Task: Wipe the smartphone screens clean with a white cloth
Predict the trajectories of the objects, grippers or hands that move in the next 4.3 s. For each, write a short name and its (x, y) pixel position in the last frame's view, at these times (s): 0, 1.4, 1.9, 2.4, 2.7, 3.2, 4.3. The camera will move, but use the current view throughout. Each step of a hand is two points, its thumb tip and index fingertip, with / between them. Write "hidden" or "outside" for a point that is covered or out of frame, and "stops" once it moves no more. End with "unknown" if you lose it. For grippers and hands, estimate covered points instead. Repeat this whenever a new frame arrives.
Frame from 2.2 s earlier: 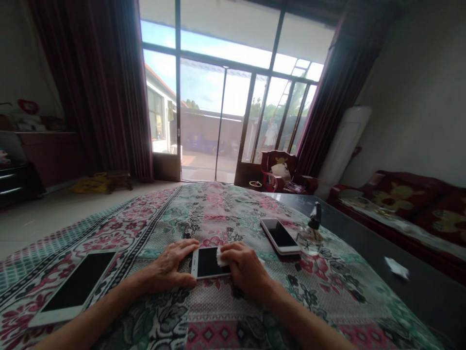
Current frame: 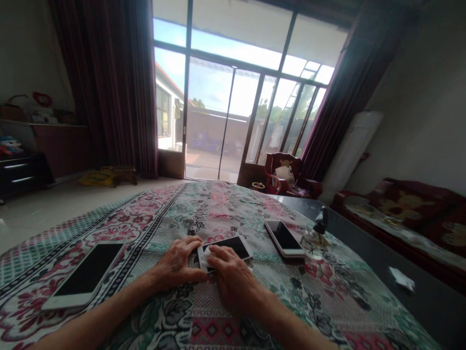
white cleaning cloth: (207, 259) (231, 252) (238, 250) (231, 255) (254, 250) (236, 250) (250, 243)
left hand: (204, 277)/(205, 246) (200, 269)/(206, 244) (201, 269)/(204, 244) (203, 268)/(205, 244) (201, 267)/(203, 243) (208, 274)/(212, 247) (210, 274)/(213, 249)
right hand: (219, 272)/(204, 262) (238, 264)/(227, 256) (247, 264)/(234, 251) (238, 267)/(226, 260) (261, 261)/(249, 254) (242, 258)/(231, 252) (255, 252)/(248, 241)

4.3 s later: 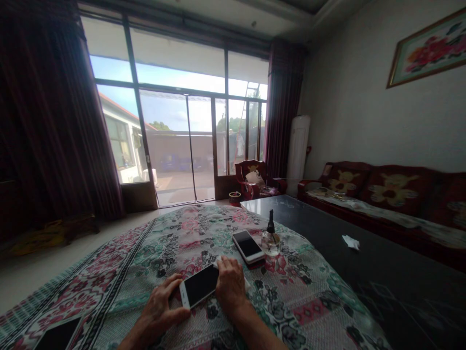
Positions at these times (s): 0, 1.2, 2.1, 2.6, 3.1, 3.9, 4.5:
white smartphone: (202, 284) (201, 285) (210, 277) (202, 284) (209, 278) (202, 283) (202, 285)
white cleaning cloth: (218, 262) (205, 271) (185, 289) (214, 262) (182, 290) (214, 280) (214, 266)
right hand: (222, 269)/(217, 261) (211, 280)/(204, 270) (189, 302)/(182, 290) (218, 271)/(210, 262) (185, 307)/(179, 291) (223, 293)/(212, 280) (223, 273)/(212, 265)

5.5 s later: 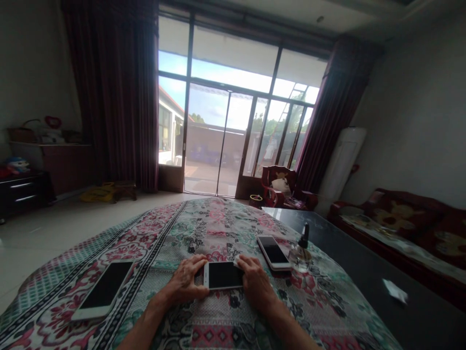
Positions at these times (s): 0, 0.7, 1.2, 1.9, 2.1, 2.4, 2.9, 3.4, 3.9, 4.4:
white cleaning cloth: (237, 261) (217, 278) (235, 270) (236, 270) (239, 270) (210, 276) (241, 267) (223, 275) (235, 268) (238, 261)
right hand: (247, 273)/(236, 261) (227, 296)/(213, 282) (245, 285)/(232, 270) (245, 278)/(233, 274) (249, 281)/(236, 269) (219, 300)/(206, 280) (249, 276)/(238, 272) (225, 292)/(220, 285) (239, 285)/(232, 269) (242, 275)/(234, 264)

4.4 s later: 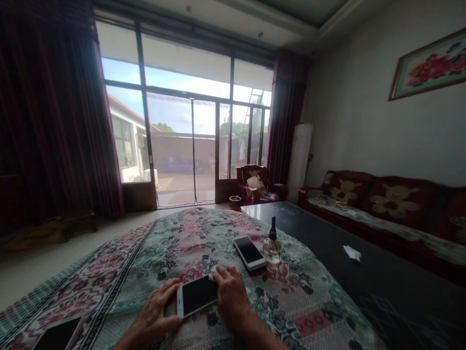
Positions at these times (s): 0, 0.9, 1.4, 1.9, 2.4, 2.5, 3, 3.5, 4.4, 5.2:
white cleaning cloth: (213, 272) (208, 273) (179, 298) (216, 267) (194, 290) (202, 284) (202, 285) (208, 276) (203, 275) (192, 283)
right hand: (219, 286)/(210, 276) (215, 285)/(207, 273) (185, 322)/(178, 305) (224, 278)/(216, 266) (199, 307)/(190, 294) (209, 297)/(199, 286) (211, 300)/(199, 286) (218, 284)/(205, 276) (213, 287)/(202, 275) (198, 295)/(190, 286)

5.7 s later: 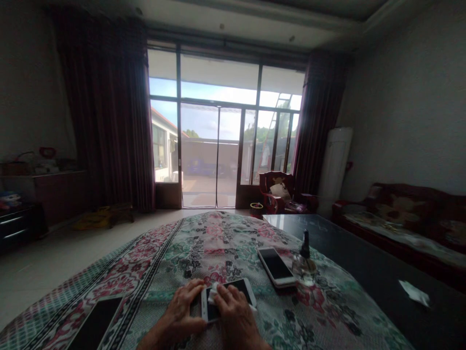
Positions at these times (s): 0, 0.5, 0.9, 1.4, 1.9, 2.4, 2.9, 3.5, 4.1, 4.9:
white cleaning cloth: (213, 293) (233, 278) (206, 297) (236, 275) (205, 291) (239, 273) (203, 295) (223, 282) (237, 276) (232, 277)
right hand: (220, 307)/(211, 295) (244, 290)/(233, 277) (210, 316)/(203, 299) (245, 288)/(235, 275) (214, 305)/(203, 292) (246, 286)/(238, 273) (207, 309)/(198, 297) (230, 298)/(222, 283) (246, 287)/(236, 276) (240, 289)/(230, 278)

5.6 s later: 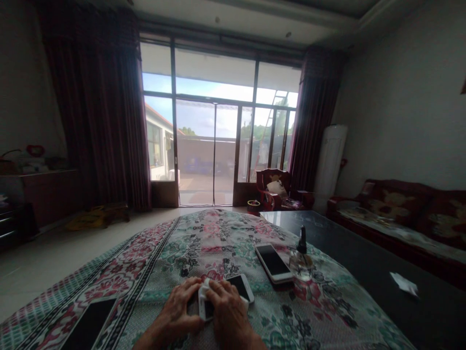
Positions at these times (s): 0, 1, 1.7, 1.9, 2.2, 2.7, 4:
white cleaning cloth: (204, 290) (229, 275) (218, 292) (236, 281) (224, 289) (222, 292) (221, 288)
right hand: (210, 303)/(202, 290) (237, 289)/(228, 277) (228, 304)/(219, 301) (245, 287)/(236, 288) (235, 300)/(224, 295) (232, 297)/(223, 295) (230, 296)/(222, 293)

